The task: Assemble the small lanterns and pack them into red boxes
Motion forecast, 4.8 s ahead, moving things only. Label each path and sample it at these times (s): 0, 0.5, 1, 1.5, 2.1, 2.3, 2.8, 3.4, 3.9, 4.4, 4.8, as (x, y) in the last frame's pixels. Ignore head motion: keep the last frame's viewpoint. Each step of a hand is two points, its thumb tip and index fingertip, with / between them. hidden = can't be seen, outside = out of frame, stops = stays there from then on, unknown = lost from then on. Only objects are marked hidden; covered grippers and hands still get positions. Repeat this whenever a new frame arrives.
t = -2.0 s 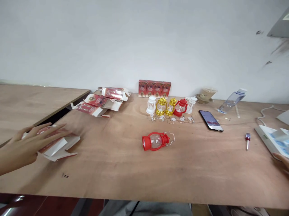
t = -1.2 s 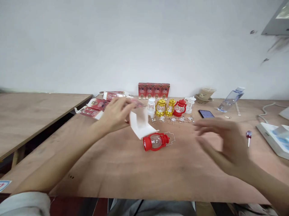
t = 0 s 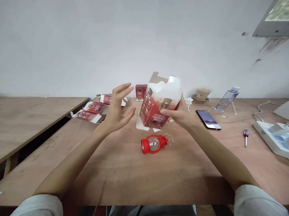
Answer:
red cardboard lantern box: (159, 106) (151, 111) (150, 113) (149, 115) (143, 111) (145, 118) (144, 113) (143, 110) (143, 108) (144, 115) (145, 116)
left hand: (137, 109)/(137, 92) (147, 122)/(148, 106) (145, 123)/(146, 114) (147, 130)/(143, 124) (144, 122)/(144, 118) (143, 124)/(144, 110) (142, 124)/(148, 112) (144, 117)/(145, 105) (143, 117)/(148, 108) (147, 124)/(150, 112) (147, 127)/(151, 114)
right hand: (157, 111)/(161, 86) (150, 122)/(155, 111) (160, 125)/(158, 116) (161, 118)/(160, 111) (165, 107)/(159, 112) (169, 105)/(163, 111) (166, 113)/(157, 113) (155, 116)/(152, 118) (156, 115)/(147, 108) (154, 119)/(151, 106) (155, 124)/(153, 114)

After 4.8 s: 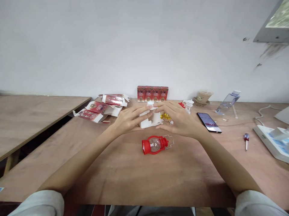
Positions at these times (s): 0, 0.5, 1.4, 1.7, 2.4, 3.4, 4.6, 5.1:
red cardboard lantern box: (147, 116) (147, 116) (147, 117) (147, 117) (148, 118) (148, 118) (153, 110) (145, 111)
left hand: (148, 127)/(153, 115) (148, 125)/(155, 119) (147, 122)/(152, 120) (147, 124)/(146, 124) (148, 124)/(146, 125) (147, 125)/(153, 119) (150, 137)/(153, 122) (150, 123)/(145, 99)
right hand: (157, 125)/(155, 115) (158, 120)/(158, 117) (153, 121)/(155, 114) (154, 121)/(156, 112) (153, 121)/(157, 113) (154, 119)/(150, 107) (156, 109)/(159, 101) (154, 118)/(148, 105)

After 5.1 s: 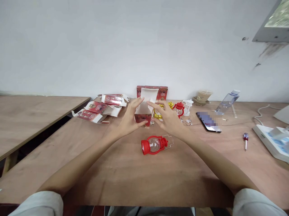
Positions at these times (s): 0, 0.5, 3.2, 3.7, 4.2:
red cardboard lantern box: (144, 112) hidden (145, 123) stops
small red lantern: (154, 145) (154, 145) (174, 139) (174, 136) (173, 136)
right hand: (154, 118)/(147, 105) (165, 116)/(160, 116) (180, 137)/(174, 128) (180, 127)/(171, 122) (166, 129)/(167, 123)

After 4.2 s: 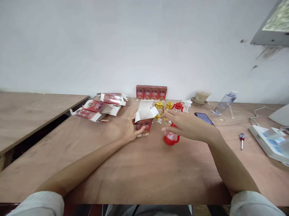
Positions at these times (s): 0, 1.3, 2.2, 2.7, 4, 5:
red cardboard lantern box: (144, 122) (146, 124) (146, 125) (146, 125) (146, 125) (168, 98)
small red lantern: (172, 135) (151, 117) (150, 119) (149, 122) hidden hidden
left hand: (144, 127)/(138, 116) (147, 131)/(145, 120) (148, 132)/(144, 119) unknown
right hand: (165, 128)/(166, 123) (151, 120)/(147, 109) (151, 122)/(146, 116) (149, 123)/(145, 120) (149, 123)/(140, 118) unknown

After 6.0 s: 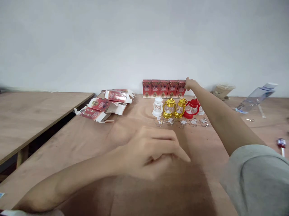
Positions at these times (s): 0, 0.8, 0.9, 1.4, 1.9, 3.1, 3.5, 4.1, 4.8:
small white lantern: (158, 107) (161, 110) (163, 110) (154, 143) (150, 130) (152, 129) (153, 130) (153, 137) (152, 138)
left hand: (165, 158)/(186, 171) (159, 146)/(165, 141) (160, 146)/(165, 141) (162, 147)/(159, 120) (158, 134)/(148, 122) (148, 129)/(148, 119) (150, 130)/(148, 118) (149, 135)/(156, 123) (151, 135)/(158, 125)
right hand: (183, 91)/(186, 81) (158, 106)/(157, 101) (159, 101)/(158, 100) (159, 117)/(159, 119) (161, 124)/(159, 122) (158, 127)/(158, 130) (159, 126)/(159, 129) (163, 125)/(160, 125) (161, 127)/(162, 127)

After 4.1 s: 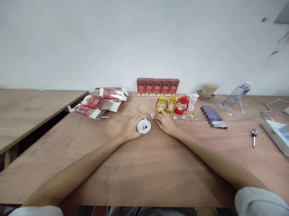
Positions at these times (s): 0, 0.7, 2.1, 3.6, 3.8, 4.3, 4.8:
tiny button battery: hidden hidden hidden (151, 127) (150, 125) (144, 126) hidden
right hand: (156, 120)/(153, 120) (154, 121)/(155, 122) (155, 119)/(155, 118) (152, 125)/(152, 130) (152, 125)/(152, 127) (147, 128)/(144, 128) (144, 126)/(148, 121)

